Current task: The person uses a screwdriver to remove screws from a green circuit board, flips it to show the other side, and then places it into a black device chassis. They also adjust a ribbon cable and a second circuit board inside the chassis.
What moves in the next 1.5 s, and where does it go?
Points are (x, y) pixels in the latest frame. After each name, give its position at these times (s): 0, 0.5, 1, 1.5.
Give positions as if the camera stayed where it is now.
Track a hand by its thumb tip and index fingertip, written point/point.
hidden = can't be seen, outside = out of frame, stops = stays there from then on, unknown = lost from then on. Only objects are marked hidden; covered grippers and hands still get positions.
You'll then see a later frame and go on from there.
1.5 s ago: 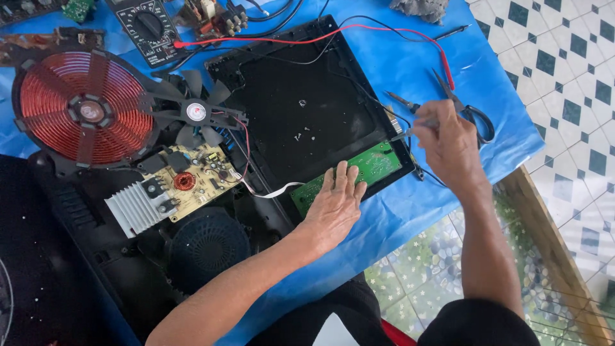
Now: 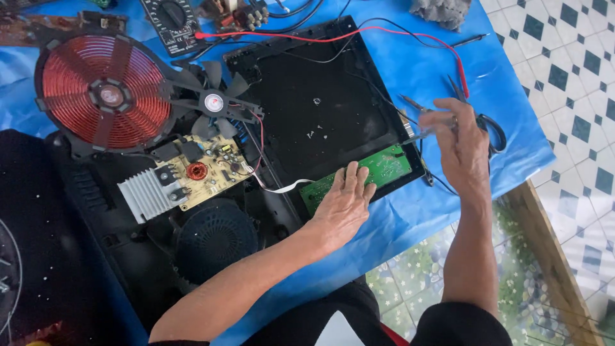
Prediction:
screwdriver with translucent handle: (429, 133) (429, 135) (421, 130) (418, 139)
right hand: (439, 120)/(435, 106) (434, 119)/(445, 123) (404, 118)/(418, 118) (403, 132)/(421, 138)

